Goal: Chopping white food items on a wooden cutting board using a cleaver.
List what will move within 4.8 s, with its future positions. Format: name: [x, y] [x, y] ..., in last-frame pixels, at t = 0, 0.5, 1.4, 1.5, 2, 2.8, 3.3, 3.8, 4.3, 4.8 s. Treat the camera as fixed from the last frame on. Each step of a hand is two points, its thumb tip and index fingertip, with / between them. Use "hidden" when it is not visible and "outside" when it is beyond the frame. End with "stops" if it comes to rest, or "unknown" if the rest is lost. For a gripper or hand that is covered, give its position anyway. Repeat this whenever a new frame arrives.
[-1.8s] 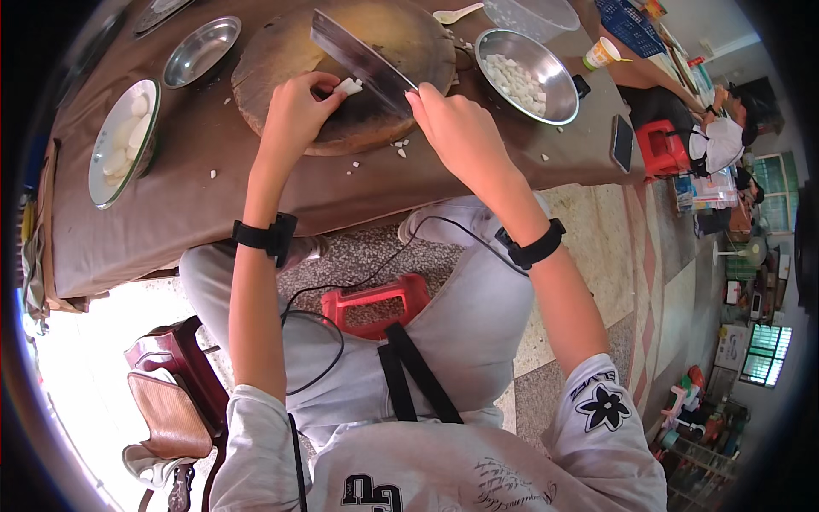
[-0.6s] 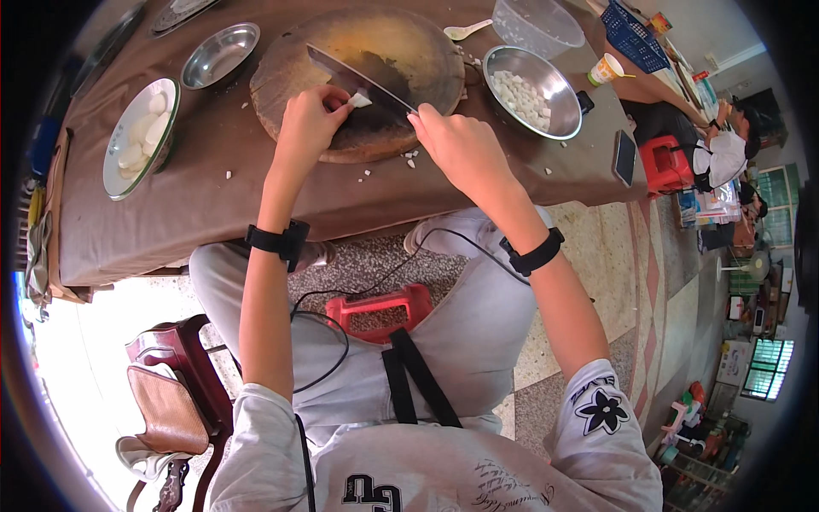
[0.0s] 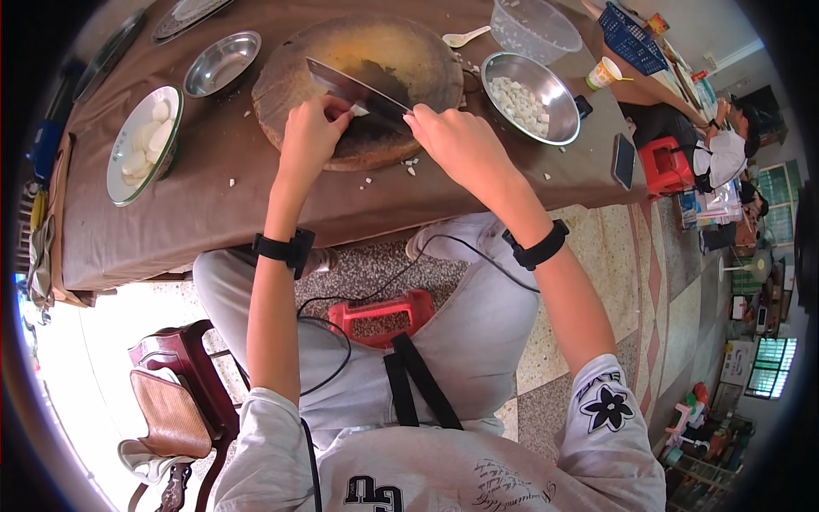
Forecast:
steel cleaver with black handle: [367, 96] [367, 96] [358, 71] [368, 97] [395, 127] [423, 125] [370, 130] [485, 81] [558, 102] [576, 153]
small bunch of white vegetable pieces: [357, 110] [357, 110] [363, 108] [356, 84] [355, 94] [355, 107] [352, 108] [472, 58] hidden hidden
left hand: [347, 114]/[342, 110] [349, 112]/[343, 109] [328, 99]/[321, 90] [311, 84]/[304, 73] [375, 96]/[366, 69] [329, 59]/[351, 69] [324, 61]/[354, 68] [260, 22]/[297, 23] [320, 38]/[342, 44] [341, 64]/[361, 69]
right hand: [409, 122]/[432, 129] [407, 119]/[430, 127] [404, 101]/[429, 110] [410, 117]/[434, 117] [449, 147]/[460, 148] [441, 148]/[430, 167] [372, 153]/[357, 172] [511, 109]/[487, 130] [574, 129]/[582, 136] [599, 190]/[603, 188]

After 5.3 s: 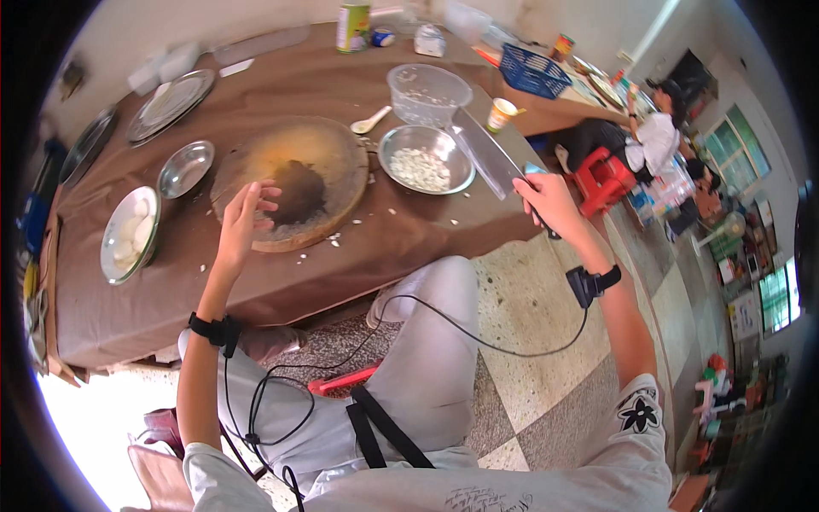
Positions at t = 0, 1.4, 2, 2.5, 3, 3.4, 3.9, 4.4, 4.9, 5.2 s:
steel cleaver with black handle: [491, 160] [371, 182] [339, 193] [338, 194] [324, 186] [323, 181] [313, 183] [314, 180] [313, 179] [308, 183]
round white vegetable slice: hidden hidden [146, 209] [134, 212] [278, 193] [305, 203] stops
left hand: [251, 182]/[270, 184] [127, 215]/[122, 203] [157, 232]/[146, 215] [138, 211]/[134, 204] [281, 192]/[278, 179] [300, 218]/[301, 207] [304, 218]/[302, 209] [308, 226]/[303, 210] stops
right hand: [514, 186]/[521, 198] [406, 207]/[420, 221] [364, 213]/[380, 226] [362, 217]/[378, 227] [354, 200]/[365, 208] [353, 197]/[366, 201] [347, 200]/[360, 199] stops

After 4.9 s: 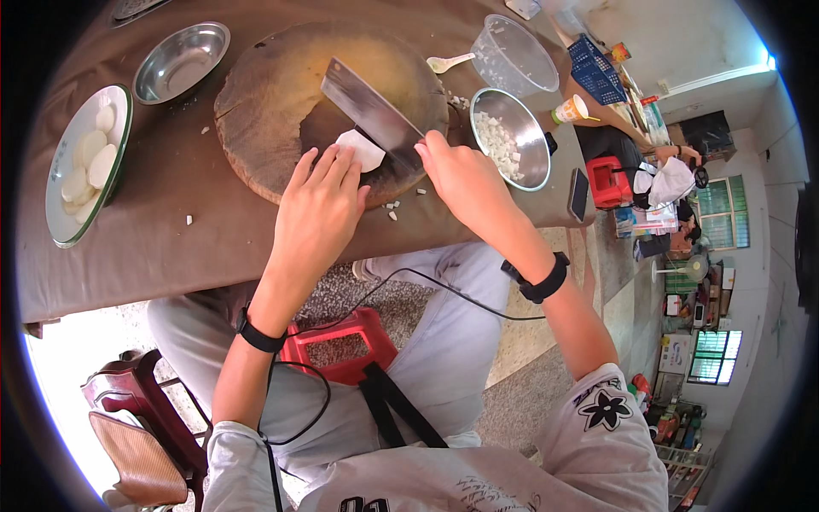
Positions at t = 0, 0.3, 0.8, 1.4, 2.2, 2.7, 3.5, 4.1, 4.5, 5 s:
steel cleaver with black handle: [379, 119] [371, 123] [373, 119] [365, 125] [348, 133] [341, 145] [336, 146] [376, 159] [363, 167] [431, 217]
left hand: [357, 187]/[356, 160] [356, 184]/[354, 161] [357, 182]/[350, 165] [354, 181]/[348, 164] [353, 185]/[348, 166] [354, 194]/[347, 169] [351, 193]/[348, 168] [331, 163]/[334, 145] [366, 162]/[365, 146] [354, 136]/[350, 121]
right hand: [418, 155]/[439, 160] [420, 163]/[441, 169] [419, 161]/[439, 165] [416, 161]/[436, 165] [401, 162]/[425, 164] [402, 169]/[425, 168] [396, 168]/[421, 166] [411, 186]/[434, 178] [417, 189]/[434, 183] [475, 250]/[494, 250]

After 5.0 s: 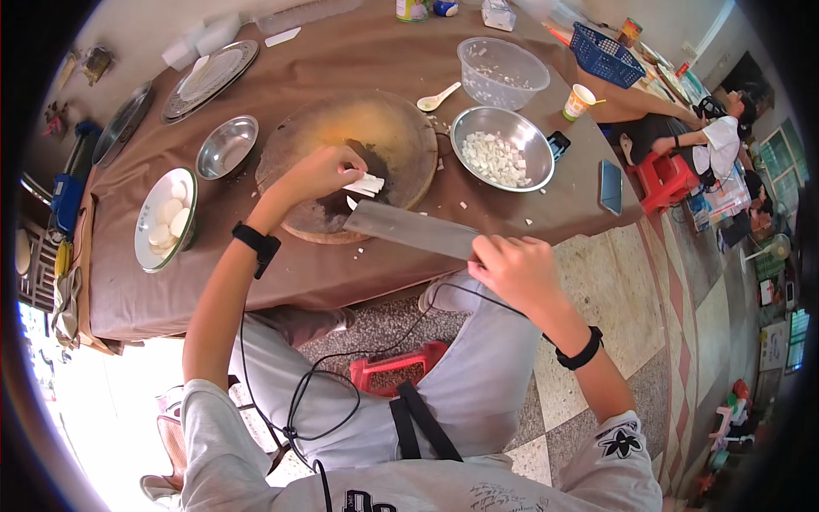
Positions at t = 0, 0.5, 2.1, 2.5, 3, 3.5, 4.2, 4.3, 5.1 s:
steel cleaver with black handle: [422, 233] [422, 177] [368, 159] [368, 159] [367, 159] [369, 158] [363, 165] stops
left hand: [361, 182]/[361, 171] [364, 200]/[363, 173] [352, 199]/[348, 169] [342, 203]/[337, 170] [353, 198]/[346, 166] [356, 194]/[352, 176] [356, 192]/[353, 180] [355, 192]/[353, 180] [350, 183]/[347, 177]
right hand: [474, 258]/[487, 253] [455, 206]/[468, 211] [397, 194]/[401, 191] [396, 193]/[400, 190] [396, 195]/[400, 192] [399, 192]/[404, 190] [395, 205]/[398, 203] [394, 205]/[397, 205] [386, 195]/[397, 193]

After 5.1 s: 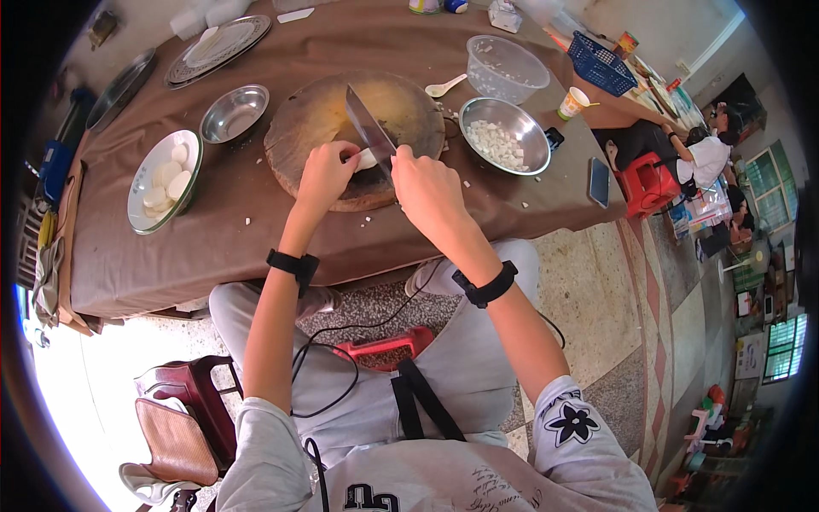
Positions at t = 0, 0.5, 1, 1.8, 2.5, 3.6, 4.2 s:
steel cleaver with black handle: [375, 134] [364, 139] [364, 128] [351, 139] [388, 134] [423, 164] [364, 176]
left hand: [358, 156]/[354, 151] [353, 157]/[350, 152] [344, 159]/[343, 148] [354, 170]/[348, 155] [351, 155]/[351, 139] [345, 117]/[353, 115] [332, 112]/[344, 114]
right hand: [396, 167]/[407, 166] [389, 171]/[394, 169] [391, 159]/[400, 162] [379, 171]/[385, 170] [410, 150]/[411, 169] [438, 184]/[430, 189] [367, 199]/[360, 202]

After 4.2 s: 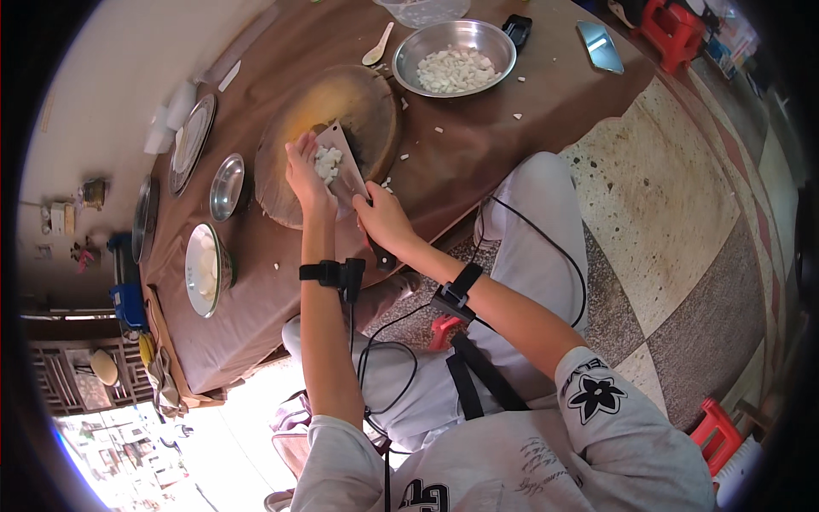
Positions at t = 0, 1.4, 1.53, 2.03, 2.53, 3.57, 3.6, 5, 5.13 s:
steel cleaver with black handle: [346, 177] [465, 31] [465, 38] [472, 22] [368, 113] [392, 169] [390, 172] [330, 452] [375, 412]
pair of round white vegetable slices: hidden hidden hidden hidden hidden [205, 249] [208, 243] [286, 163] [294, 156]
left hand: [286, 143]/[305, 133] [440, 33]/[441, 20] [429, 28]/[425, 8] [466, 65]/[464, 54] [207, 194]/[202, 187] [218, 253]/[197, 232] [221, 249]/[200, 226] unknown
right hand: [357, 196]/[358, 199] [492, 41]/[506, 48] [493, 44]/[503, 55] [497, 31]/[503, 40] [410, 115]/[424, 126] [425, 219]/[422, 196] [426, 224]/[422, 200] unknown

